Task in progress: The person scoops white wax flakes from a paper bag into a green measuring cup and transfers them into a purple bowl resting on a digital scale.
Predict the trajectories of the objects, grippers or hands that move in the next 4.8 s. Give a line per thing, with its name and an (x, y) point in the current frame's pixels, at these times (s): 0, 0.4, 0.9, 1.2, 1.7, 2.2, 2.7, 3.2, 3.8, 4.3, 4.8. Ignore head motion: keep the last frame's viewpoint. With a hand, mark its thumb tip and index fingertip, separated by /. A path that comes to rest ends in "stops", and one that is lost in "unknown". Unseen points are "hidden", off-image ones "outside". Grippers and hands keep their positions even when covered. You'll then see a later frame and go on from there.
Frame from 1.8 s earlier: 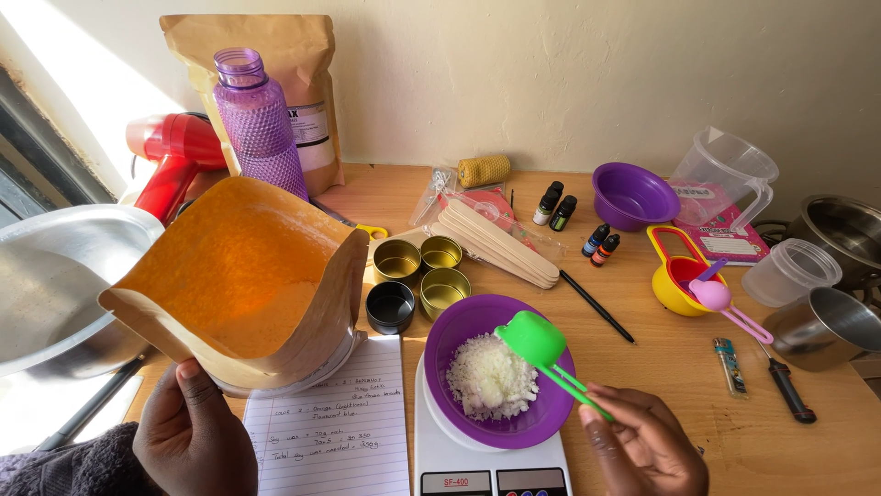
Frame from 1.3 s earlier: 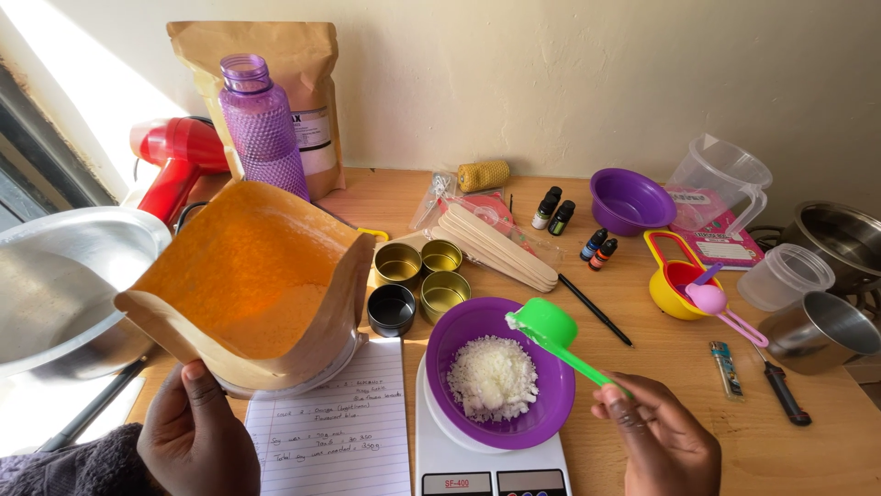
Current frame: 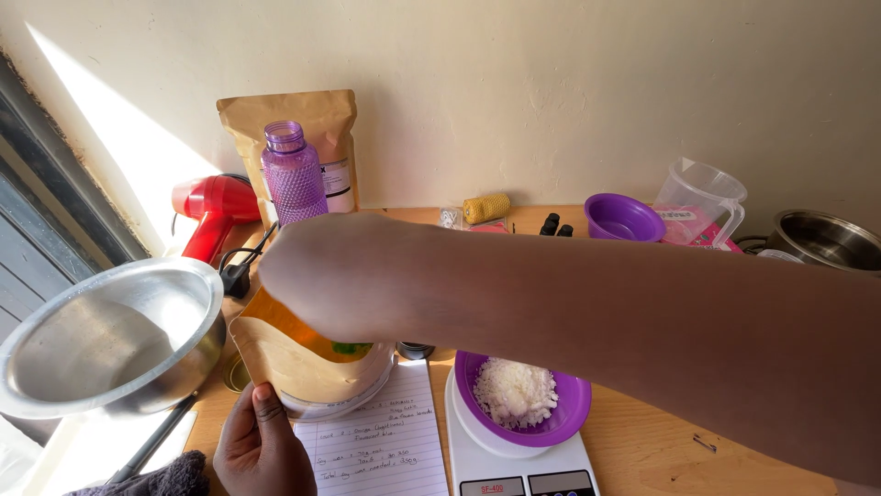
open brown paper bag: (311, 358) (303, 364) (314, 388) (323, 389) (341, 378) (328, 354) (333, 340) (324, 336) (295, 355) (304, 351) (319, 338)
green measuring cup: (347, 347) hidden hidden hidden (313, 392) (318, 366) (339, 334) (356, 311) (337, 355) (328, 375) (314, 343)
left hand: (261, 389)/(273, 370) (256, 388)/(274, 371) (266, 401)/(271, 382) (265, 397)/(269, 382) (266, 403)/(281, 390) (267, 401)/(283, 392) (264, 398)/(280, 385) (262, 397)/(277, 386) (257, 389)/(279, 381) (256, 391)/(261, 375) (259, 395)/(260, 376)
right hand: (375, 343)/(348, 322) (327, 329)/(327, 325) (350, 349)/(338, 355) (345, 367)/(360, 372) (308, 365)/(308, 387) (322, 347)/(336, 371) (381, 294)/(375, 329) (372, 280)/(417, 301) (336, 338)/(337, 349) (347, 369)/(348, 344) (331, 308)/(342, 337)

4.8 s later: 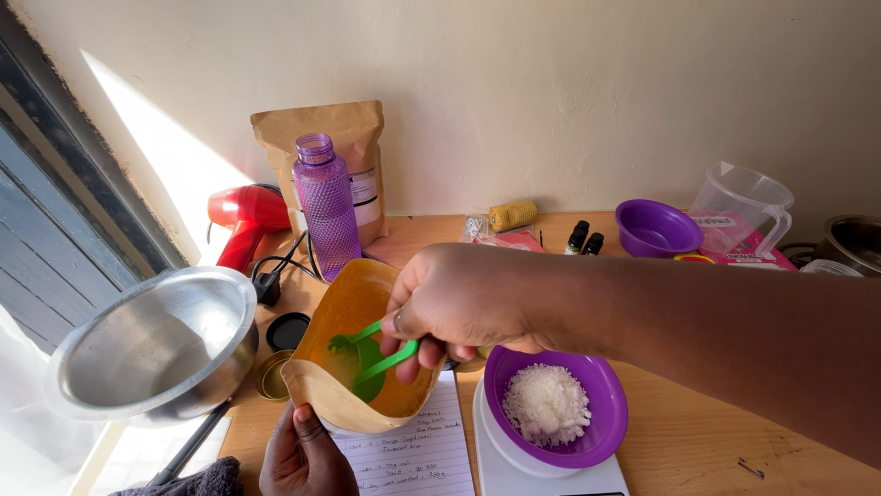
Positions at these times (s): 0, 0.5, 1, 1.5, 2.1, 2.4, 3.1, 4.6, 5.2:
open brown paper bag: (361, 350) (369, 350) (372, 347) (368, 345) (361, 343) (353, 345) (351, 335) (311, 337) (311, 335)
green measuring cup: (366, 361) (383, 339) (405, 320) (398, 328) (395, 329) (398, 334) (589, 377) (574, 363) (572, 356)
left hand: (304, 407)/(304, 387) (306, 406)/(307, 387) (307, 404)/(308, 387) (304, 404)/(303, 385) (300, 404)/(304, 385) (298, 404)/(308, 385) (291, 401)/(317, 393) (280, 395)/(299, 381) (281, 395)/(301, 382)
right hand: (383, 325)/(394, 355) (455, 307)/(455, 330) (491, 310)/(482, 323) (486, 318)/(476, 340) (481, 325)/(473, 348) (495, 322)/(486, 346) (665, 400)/(639, 393) (633, 400)/(616, 383) (628, 401)/(616, 378)

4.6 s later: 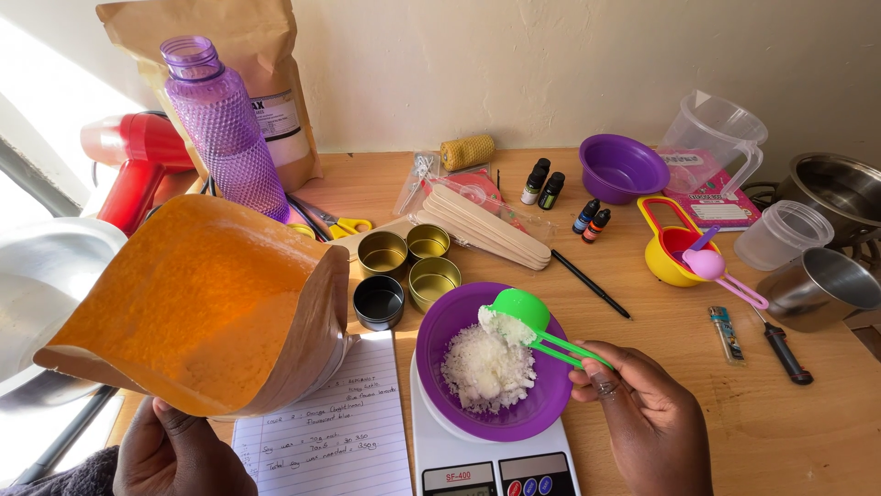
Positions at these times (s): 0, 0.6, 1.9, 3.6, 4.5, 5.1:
open brown paper bag: (207, 309) (207, 306) (230, 301) (245, 324) (272, 321) (266, 317)
green measuring cup: (530, 325) (528, 318) (531, 322) hidden (284, 287) (318, 277)
left hand: (163, 385)/(196, 363) (164, 385)/(198, 363) (173, 383)/(223, 379) (188, 391)/(213, 369) (195, 402)/(212, 376) (190, 403)/(234, 404)
right hand: (592, 365)/(575, 345) (586, 368)/(575, 342) (577, 392)/(575, 359) (256, 208)/(246, 189) (371, 235)/(355, 270) (438, 247)/(409, 267)

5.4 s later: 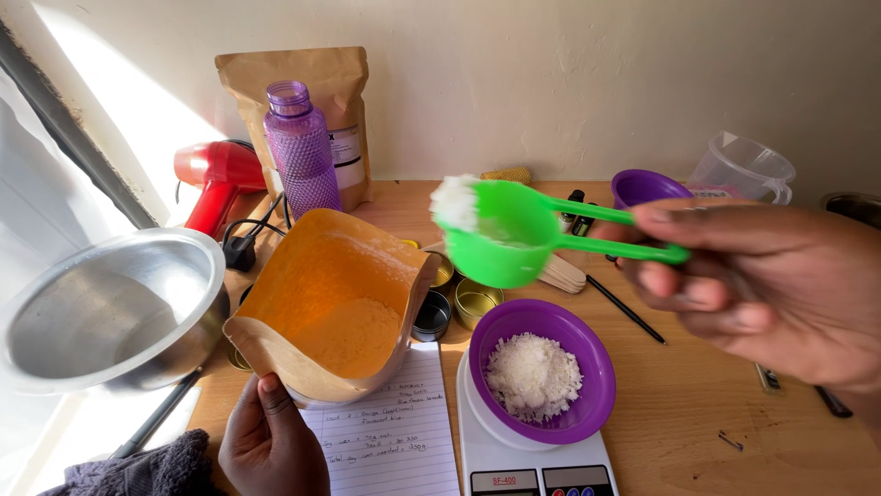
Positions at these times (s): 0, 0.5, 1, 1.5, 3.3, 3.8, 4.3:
open brown paper bag: (330, 309) (300, 306) (282, 315) (280, 317) (291, 358) (342, 363) (358, 362)
green measuring cup: (523, 234) (588, 339) (560, 346) (556, 348) hidden (306, 349) (335, 360)
left hand: (265, 377)/(298, 376) (254, 376)/(281, 360) (248, 371)/(277, 354) (251, 368)/(276, 357) (263, 380)/(290, 371) (258, 396)/(272, 372) (262, 400)/(282, 383)
right hand: (651, 224)/(612, 246) (673, 378)/(633, 362) (615, 401)/(589, 379) (605, 414)/(586, 380) (330, 330)/(322, 351) (361, 369)/(361, 362) (380, 311)/(393, 360)

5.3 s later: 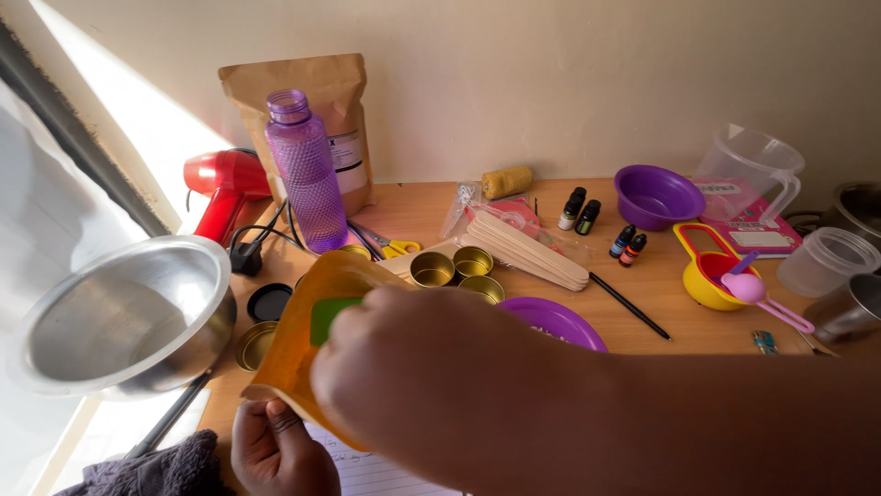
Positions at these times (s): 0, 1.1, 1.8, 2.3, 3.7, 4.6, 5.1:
open brown paper bag: (314, 338) (355, 361) (339, 335) (324, 329) (297, 340) stops
green measuring cup: (335, 320) (344, 369) (395, 333) (495, 307) (584, 340) (591, 334) (597, 331)
left hand: (277, 403)/(297, 425) (278, 402)/(293, 377) (269, 385)/(294, 374) (261, 390)/(285, 380) (253, 382)/(296, 417) stops
right hand: (413, 387)/(396, 405) (379, 320)/(371, 371) (490, 312)/(463, 347) (621, 290)/(572, 327) (640, 376)/(605, 378) (653, 374)/(616, 367) (655, 374)/(620, 366)

